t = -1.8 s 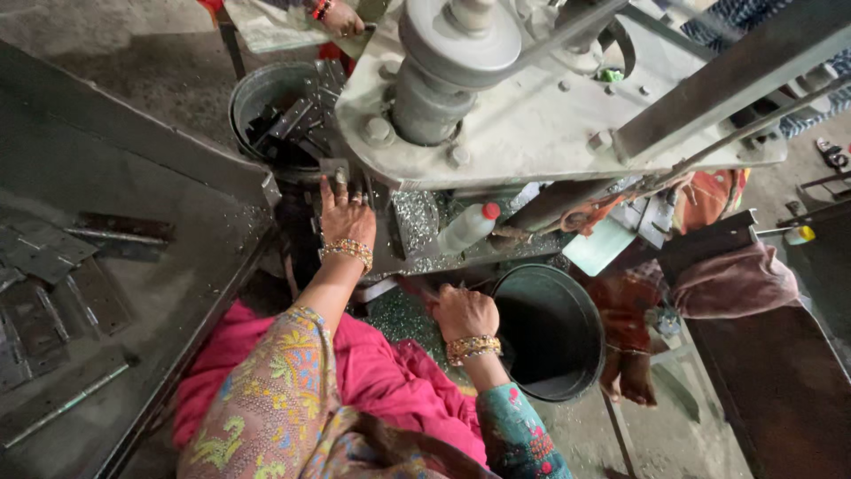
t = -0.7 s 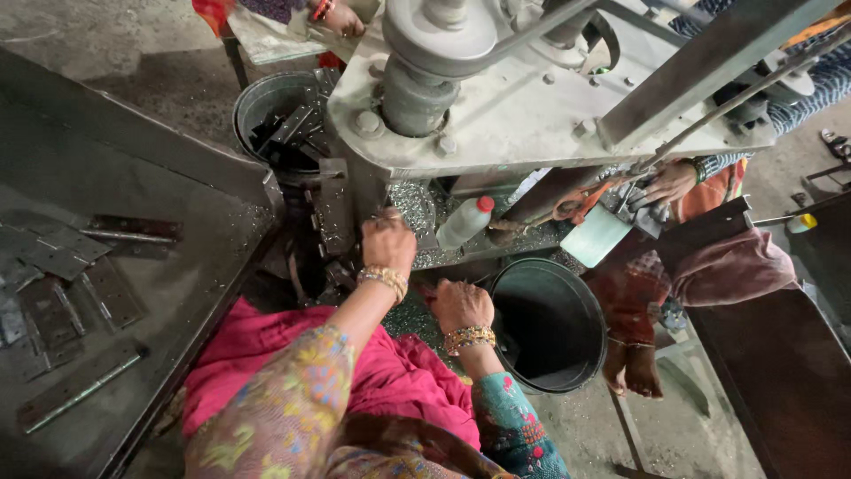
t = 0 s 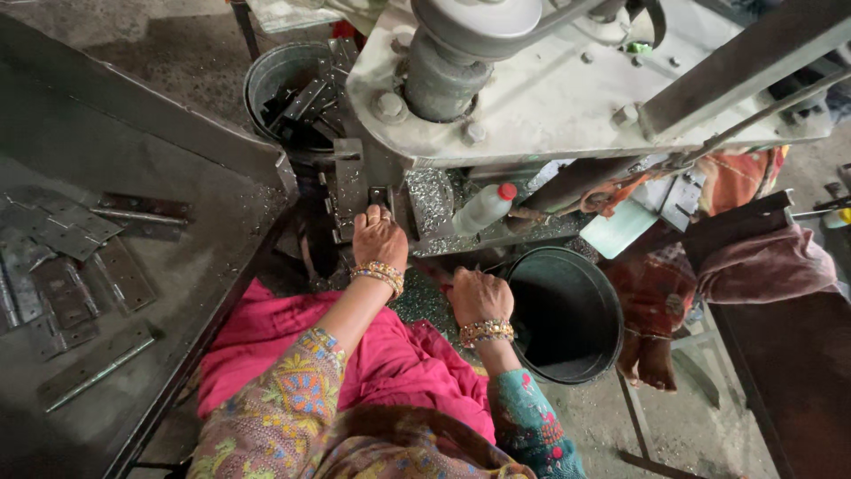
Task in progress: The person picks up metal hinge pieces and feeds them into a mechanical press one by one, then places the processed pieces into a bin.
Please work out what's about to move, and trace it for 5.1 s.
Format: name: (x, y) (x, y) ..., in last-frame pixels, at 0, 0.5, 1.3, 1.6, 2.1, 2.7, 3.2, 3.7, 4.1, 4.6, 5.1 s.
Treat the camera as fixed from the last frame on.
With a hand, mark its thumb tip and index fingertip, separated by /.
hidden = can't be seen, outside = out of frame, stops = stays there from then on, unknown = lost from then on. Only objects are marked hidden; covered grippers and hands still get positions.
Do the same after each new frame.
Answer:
metal press lever handle: (436, 275) (427, 282) (430, 278) (429, 297) (430, 295) (431, 285) (431, 295) (431, 279) (441, 282) stops
dark steel hinge: (379, 208) (374, 199) (375, 183) (370, 173) (362, 169) (369, 164) (370, 164) hidden hidden hidden hidden
left hand: (394, 232)/(389, 229) (385, 234)/(380, 232) (385, 217)/(380, 215) (381, 206)/(377, 203) (369, 198)/(366, 194) (376, 201)/(371, 197) (377, 205)/(373, 199) (376, 225)/(375, 199) (193, 246)/(170, 229) (72, 232)/(31, 228) (90, 251)/(40, 252)
right hand: (449, 289)/(463, 288) (447, 301)/(461, 301) (450, 296)/(462, 298) (438, 315)/(452, 314) (436, 311)/(452, 309) (443, 305)/(456, 304) (444, 316)/(458, 312) (440, 293)/(461, 290) (444, 292)/(469, 288) (446, 298)/(471, 293) (447, 299)/(468, 294)

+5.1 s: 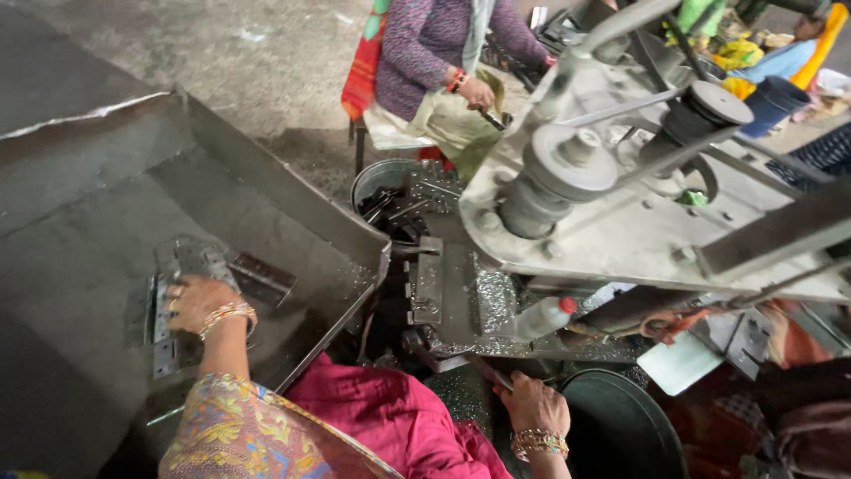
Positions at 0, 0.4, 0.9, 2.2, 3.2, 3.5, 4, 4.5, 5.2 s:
metal press lever handle: (492, 375) (491, 373) (485, 357) (487, 389) (480, 361) (476, 384) (474, 383) (486, 363) (480, 364)
grey steel hinge: (202, 270) (172, 280) (386, 274) (449, 290) (444, 270) (443, 264) (437, 255) hidden hidden
grey steel hinge: hidden hidden hidden hidden hidden hidden hidden (456, 317) (443, 294)
left hand: (208, 287)/(175, 281) (193, 305)/(161, 304) (360, 290)/(368, 265) (447, 328)/(444, 323) (448, 296)/(442, 292) (445, 293)/(441, 288) (442, 275)/(437, 272) (457, 330)/(463, 320) (446, 323)/(442, 320)
right hand: (495, 389)/(516, 389) (497, 388)/(515, 389) (494, 373)/(510, 378) (489, 407)/(504, 413) (492, 385)/(506, 389) (482, 400)/(499, 407) (483, 405)/(497, 408) (493, 384)/(504, 386) (497, 377)/(504, 382)

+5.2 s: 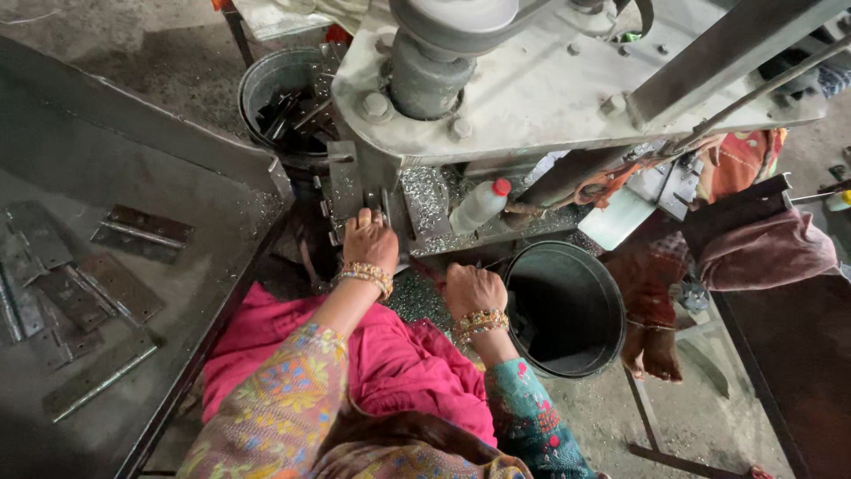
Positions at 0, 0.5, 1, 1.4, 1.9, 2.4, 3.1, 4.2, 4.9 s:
metal press lever handle: (431, 273) (436, 289) (437, 292) (431, 268) (434, 279) (434, 277) (433, 285) (447, 276) (454, 282)
grey steel hinge: (376, 209) (373, 196) (374, 187) (370, 181) (371, 177) (358, 165) (365, 164) hidden hidden
rusty brown steel hinge: (142, 233) (142, 233) (142, 233) (142, 233) (142, 233) (142, 233) (142, 233) (144, 231) (204, 272)
left hand: (386, 240)/(382, 237) (383, 227)/(378, 224) (383, 221)/(378, 219) (385, 221)/(376, 222) (384, 210)/(378, 209) (371, 189)/(366, 189) (373, 205)/(369, 201) (177, 227)/(105, 215) (203, 245)/(170, 240)
right hand: (450, 282)/(458, 284) (446, 307)/(459, 297) (444, 310)/(458, 307) (452, 284)/(462, 284) (450, 304)/(462, 299) (451, 293)/(460, 291) (447, 313)/(457, 303) (454, 289)/(477, 283) (462, 295)/(485, 289)

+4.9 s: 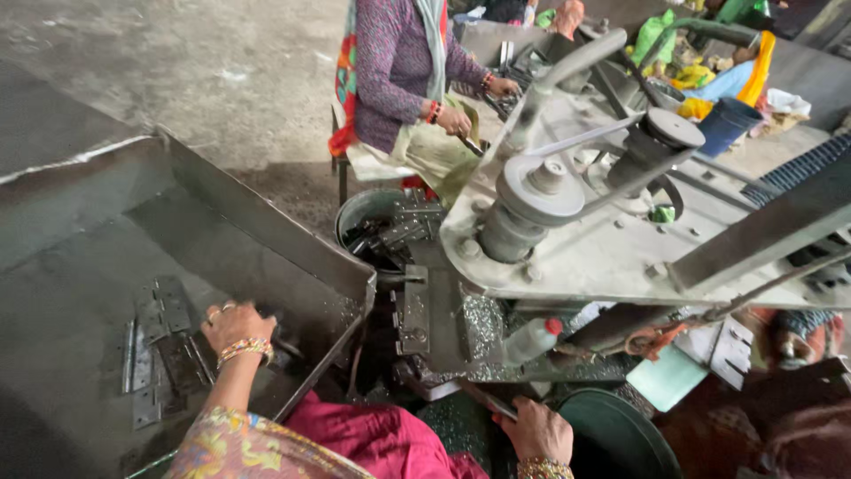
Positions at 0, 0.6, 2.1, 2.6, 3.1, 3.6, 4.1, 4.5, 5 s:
metal press lever handle: (489, 400) (481, 392) (460, 389) (463, 390) (464, 383) (465, 379) (465, 378) (463, 386) (465, 385)
rusty brown steel hinge: (275, 346) (291, 341) hidden hidden (439, 329) (449, 322) (435, 317) (425, 322) (426, 320)
left hand: (273, 322)/(248, 312) (281, 332)/(275, 316) (455, 367)/(450, 328) (462, 372)/(458, 338) (434, 352)/(428, 324) (435, 367)/(430, 336) (422, 350)/(419, 340) (425, 355)/(423, 335) (425, 357)/(427, 331)
right hand: (495, 416)/(519, 415) (489, 410)/(510, 407) (473, 418)/(482, 424) (477, 411)/(481, 417) (471, 406)/(485, 416) (480, 400)/(488, 408) (480, 397)/(490, 403) stops

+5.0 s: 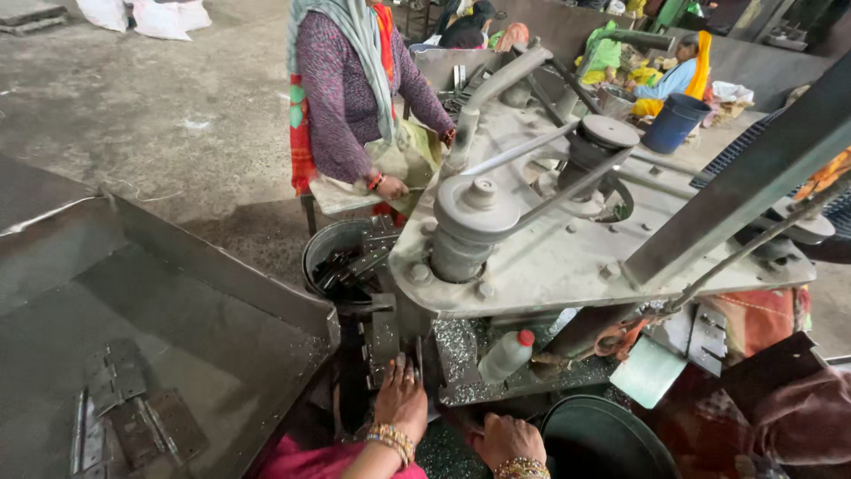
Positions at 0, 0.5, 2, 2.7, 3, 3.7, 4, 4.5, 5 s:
rusty brown steel hinge: (411, 359) (409, 353) (411, 351) (409, 354) (410, 350) (405, 338) (405, 333) (403, 323) (400, 313)
left hand: (417, 397)/(416, 368) (414, 387)/(410, 364) (417, 380)/(411, 360) (414, 378)/(410, 359) (418, 381)/(411, 360) (414, 364)/(405, 349) (417, 360)/(410, 341) (409, 352)/(403, 338) (410, 324)/(405, 307)
right hand: (470, 436)/(492, 432) (466, 439)/(490, 438) (470, 432)/(490, 433) (471, 433)/(489, 435) (474, 450)/(493, 454) (469, 445)/(496, 469) (471, 430)/(499, 458) (471, 427)/(494, 453) (475, 432)/(497, 466)

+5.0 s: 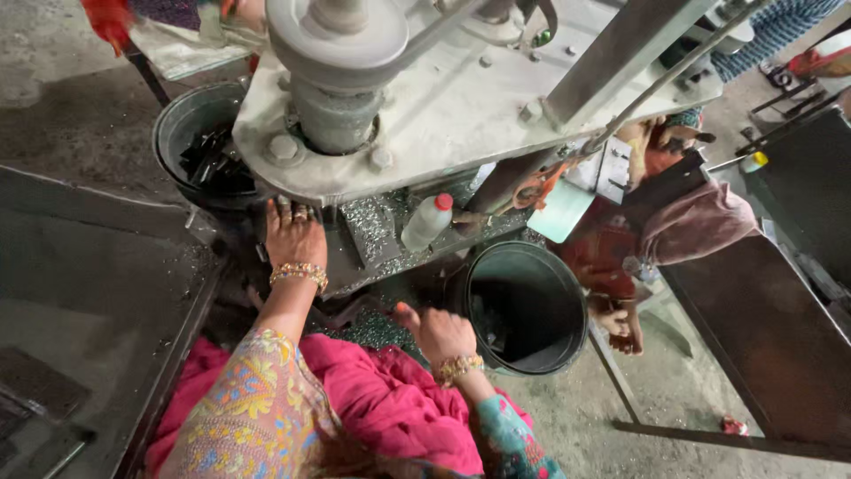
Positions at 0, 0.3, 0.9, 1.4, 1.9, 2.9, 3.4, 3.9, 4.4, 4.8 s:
metal press lever handle: (387, 306) (395, 323) (389, 291) (382, 295) (385, 306) (385, 308) (391, 315) (388, 314) (390, 323) (390, 311)
dark steel hinge: hidden hidden (337, 275) (313, 248) (318, 246) (312, 231) (309, 222) (309, 218) (306, 217) (298, 205)
left hand: (315, 217)/(306, 198) (316, 224)/(310, 207) (338, 295)/(340, 276) (325, 255)/(316, 240) (342, 286)/(326, 255) (327, 257)/(318, 239) (327, 256)/(319, 241) (325, 245)/(315, 220) (323, 251)/(318, 227) (315, 222)/(310, 206)
right hand: (405, 312)/(432, 335) (408, 328)/(429, 349) (396, 271)/(411, 277) (393, 268)/(411, 279) (397, 303)/(423, 315) (404, 310)/(429, 330) (408, 315)/(433, 333) (407, 316)/(431, 332) (404, 320)/(428, 337) (398, 310)/(428, 328)

